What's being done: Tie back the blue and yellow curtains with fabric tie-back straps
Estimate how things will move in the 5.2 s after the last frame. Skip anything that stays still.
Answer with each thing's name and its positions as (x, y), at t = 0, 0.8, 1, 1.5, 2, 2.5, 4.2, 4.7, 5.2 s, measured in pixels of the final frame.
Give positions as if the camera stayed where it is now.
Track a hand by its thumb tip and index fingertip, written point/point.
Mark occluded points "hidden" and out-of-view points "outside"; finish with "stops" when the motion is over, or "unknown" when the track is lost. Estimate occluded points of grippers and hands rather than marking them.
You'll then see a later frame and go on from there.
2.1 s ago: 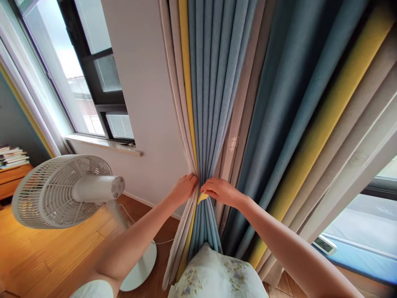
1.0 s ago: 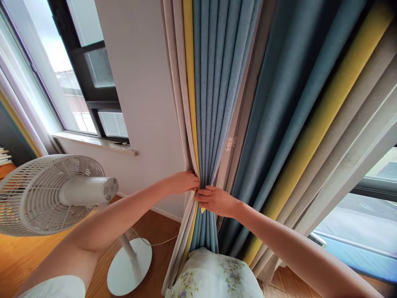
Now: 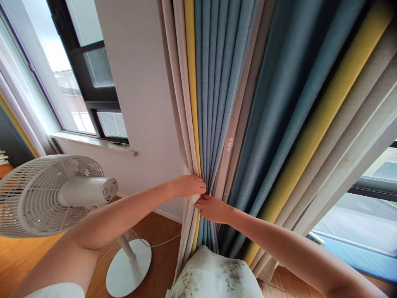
yellow fabric tie-back strap: (207, 195) (207, 195) (207, 194) (204, 194) (206, 190) (203, 188) (199, 179) stops
left hand: (199, 190)/(199, 193) (206, 185)/(204, 187) (206, 184)/(204, 187) (208, 188)/(201, 190) (202, 190)/(201, 187) (202, 182)/(198, 186) unknown
right hand: (202, 212)/(203, 213) (206, 191)/(206, 190) (206, 189)/(206, 189) (205, 186)/(208, 185) (209, 195)/(212, 196) (198, 193)/(200, 195) (204, 197)/(206, 195) (205, 195)/(204, 190) (204, 191)/(204, 194)

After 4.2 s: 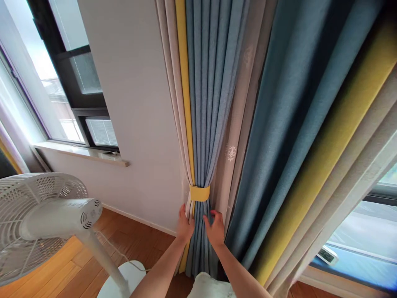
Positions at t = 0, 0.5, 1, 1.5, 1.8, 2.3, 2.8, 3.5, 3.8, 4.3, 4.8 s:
blue, yellow and beige curtain panel: (202, 124) (198, 126) (199, 127) (202, 127) (202, 124) (199, 123) (207, 122) (219, 128) stops
blue, yellow and beige curtain panel: (301, 145) (301, 145) (301, 145) (301, 145) (301, 145) (301, 145) (301, 145) (314, 125) (326, 126) (329, 132) (334, 136)
right hand: (205, 213)/(207, 210) (205, 210)/(204, 204) (204, 205)/(205, 208) (206, 225)/(207, 226) (205, 215)/(205, 217) (200, 237)/(199, 239) (233, 259)/(228, 259) (270, 225)/(262, 223) (278, 226)/(279, 218) (283, 234)/(278, 230) (276, 242)/(268, 232)

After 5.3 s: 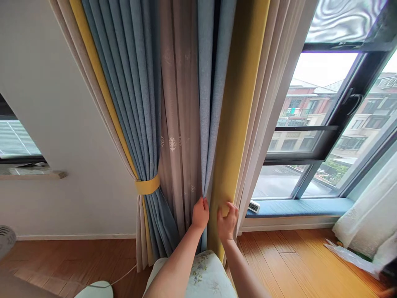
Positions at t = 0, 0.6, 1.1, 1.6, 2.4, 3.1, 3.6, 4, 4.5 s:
left hand: (205, 199)/(208, 203) (208, 199)/(211, 202) (206, 199)/(207, 200) (206, 199)/(208, 197) (217, 199)/(209, 189) (211, 197)/(208, 191) (219, 197)/(214, 188) (215, 196)/(214, 188) (214, 195)/(213, 191)
right hand: (221, 205)/(224, 199) (210, 206)/(207, 200) (210, 211)/(208, 210) (222, 200)/(222, 201) (215, 208)/(215, 209) (245, 198)/(247, 199) (218, 206)/(215, 205) (230, 200)/(233, 196) (226, 196)/(223, 200)

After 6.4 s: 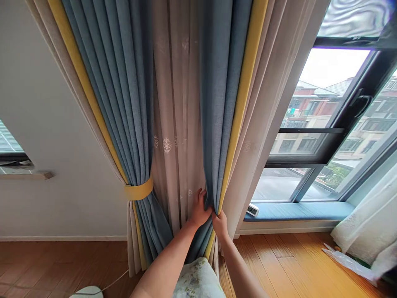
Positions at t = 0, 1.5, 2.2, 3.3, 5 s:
blue, yellow and beige curtain panel: (228, 124) (227, 128) (217, 127) (217, 127) (222, 124)
right hand: (212, 210)/(209, 205) (210, 216)/(209, 212) (210, 211)/(207, 207) (207, 208)/(207, 200) (205, 218)/(202, 208)

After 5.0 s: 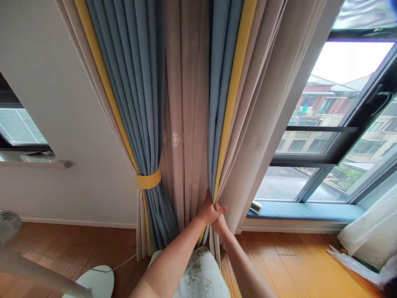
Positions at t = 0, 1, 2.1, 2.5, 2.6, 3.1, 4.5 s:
blue, yellow and beige curtain panel: (228, 120) (226, 116) (208, 116) (196, 114) (193, 113) (197, 115) (198, 115)
yellow fabric tie-back strap: (149, 180) (144, 185) (158, 181) (159, 179) (160, 179) (165, 182) (161, 179)
right hand: (209, 209)/(207, 200) (146, 180)/(141, 182) (162, 178)/(161, 181) (171, 179)/(170, 181) (173, 179)/(172, 180) (181, 180)/(179, 181) (176, 182)/(179, 183)

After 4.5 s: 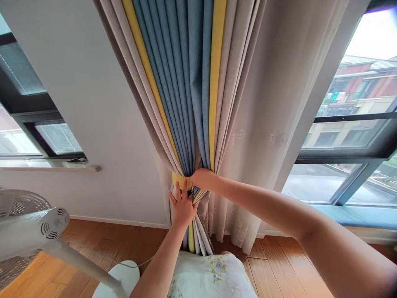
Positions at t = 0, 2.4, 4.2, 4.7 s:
blue, yellow and beige curtain panel: (213, 116) (235, 121) (232, 128) (233, 128)
yellow fabric tie-back strap: (179, 180) (274, 201) (271, 197) (267, 209)
left hand: (195, 201)/(194, 195) (226, 211)/(223, 204) (221, 189)/(220, 189) (211, 201)/(210, 198)
right hand: (194, 183)/(198, 184) (280, 201)/(275, 193) (282, 198)/(282, 202) (274, 212)/(274, 205)

